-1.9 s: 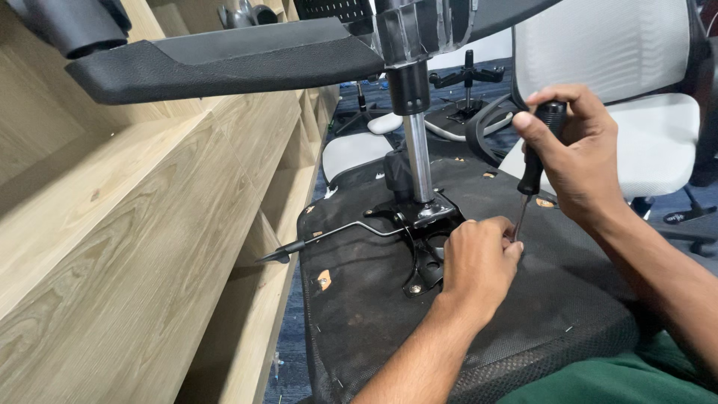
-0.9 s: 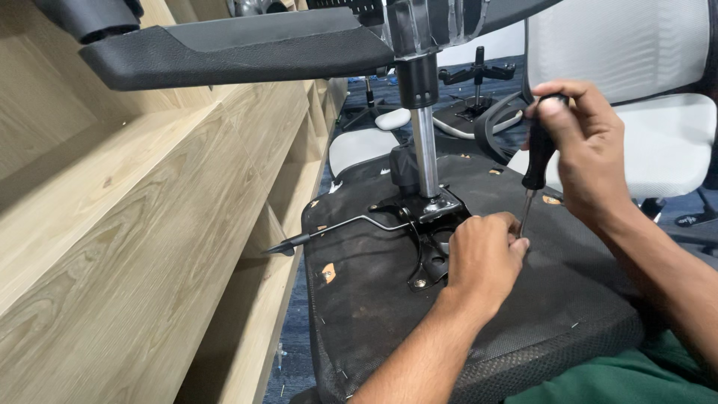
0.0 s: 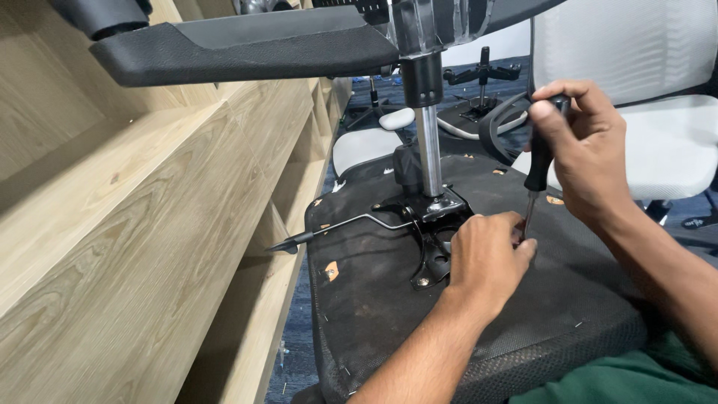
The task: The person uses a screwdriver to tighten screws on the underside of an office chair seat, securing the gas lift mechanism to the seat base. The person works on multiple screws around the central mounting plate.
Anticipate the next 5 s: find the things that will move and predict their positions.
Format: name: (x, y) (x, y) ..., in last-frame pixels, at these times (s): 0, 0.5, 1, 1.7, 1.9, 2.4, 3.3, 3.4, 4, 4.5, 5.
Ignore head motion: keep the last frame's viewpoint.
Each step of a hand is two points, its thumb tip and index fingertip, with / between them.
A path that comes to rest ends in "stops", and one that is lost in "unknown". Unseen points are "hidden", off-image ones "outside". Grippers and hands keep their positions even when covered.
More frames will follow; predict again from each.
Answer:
black-handled screwdriver: (540, 164) (540, 168) (538, 165) (531, 167) (533, 166) (535, 164) (489, 159) (474, 159) (425, 193) (419, 197) (420, 198)
left hand: (531, 243)/(518, 229) (528, 246)/(520, 231) (527, 244)/(520, 227) (526, 245)/(518, 223) (526, 244)/(521, 221) (524, 245)/(522, 224) (487, 234)/(485, 224) (468, 232)/(468, 222) (432, 267)/(432, 255) (423, 268)/(422, 259) (423, 283)/(416, 264)
right hand: (531, 102)/(532, 94) (529, 110)/(531, 103) (541, 111)/(532, 93) (550, 110)/(520, 98) (543, 113)/(525, 98) (541, 115)/(532, 91) (492, 116)/(487, 92) (478, 113)/(474, 89) (419, 162)/(414, 125) (417, 163)/(408, 128) (414, 169)/(404, 131)

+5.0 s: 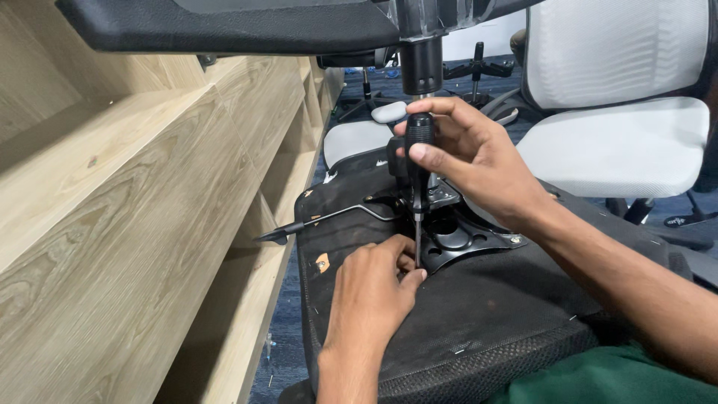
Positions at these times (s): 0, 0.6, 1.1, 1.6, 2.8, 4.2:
left hand: (420, 274)/(413, 255) (420, 273)/(418, 262) (424, 275)/(415, 272) (423, 272)/(416, 263) stops
right hand: (415, 157)/(405, 117) (418, 147)/(415, 118) (414, 158)/(394, 126) (429, 143)/(417, 117) (408, 149)/(406, 126) (421, 139)/(417, 124)

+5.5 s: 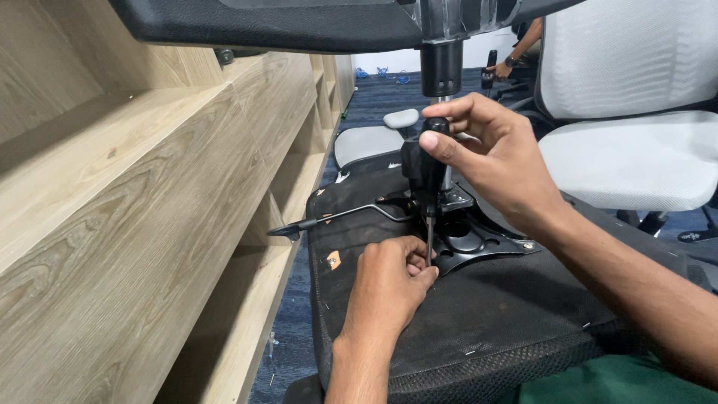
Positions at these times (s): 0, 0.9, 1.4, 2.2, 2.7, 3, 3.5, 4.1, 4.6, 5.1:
right hand: (430, 145)/(426, 121) (420, 151)/(405, 127) (417, 139)/(404, 119) (405, 155)/(400, 128) (417, 149)/(414, 126) (428, 140)/(415, 116) (432, 138)/(419, 118) (419, 148)/(415, 125) (419, 150)/(414, 127) (411, 152)/(401, 128)

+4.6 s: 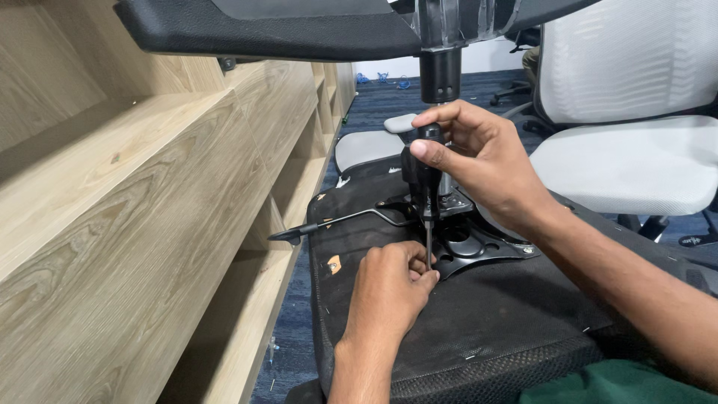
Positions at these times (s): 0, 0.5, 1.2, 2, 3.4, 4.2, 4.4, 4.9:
black-handled screwdriver: (427, 194) (421, 197) (433, 190) (416, 198) (440, 187) (445, 190) stops
left hand: (436, 279)/(430, 271) (436, 278)/(429, 271) (436, 277)/(430, 266) (434, 280)/(428, 276) (437, 252)/(438, 235) (428, 274)/(443, 241) stops
right hand: (420, 155)/(414, 133) (411, 157)/(401, 133) (434, 141)/(420, 125) (409, 155)/(390, 131) (454, 141)/(443, 123) (461, 136)/(450, 118) (467, 134)/(455, 121) (455, 138)/(451, 122)

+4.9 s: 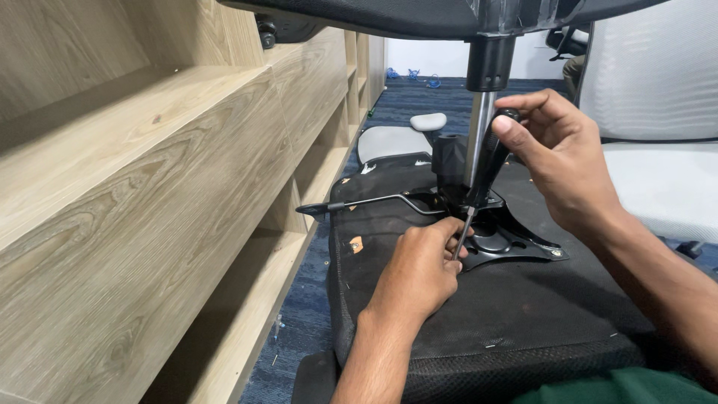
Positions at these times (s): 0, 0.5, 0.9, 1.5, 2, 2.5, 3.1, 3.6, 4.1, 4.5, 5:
right hand: (498, 128)/(495, 113) (492, 135)/(495, 115) (494, 132)/(494, 116) (497, 127)/(490, 109) (498, 124)/(485, 109) (498, 123)/(486, 112) (481, 134)/(477, 118) (484, 132)/(476, 117) (486, 131)/(479, 111) (484, 134)/(478, 113) (492, 128)/(478, 113)

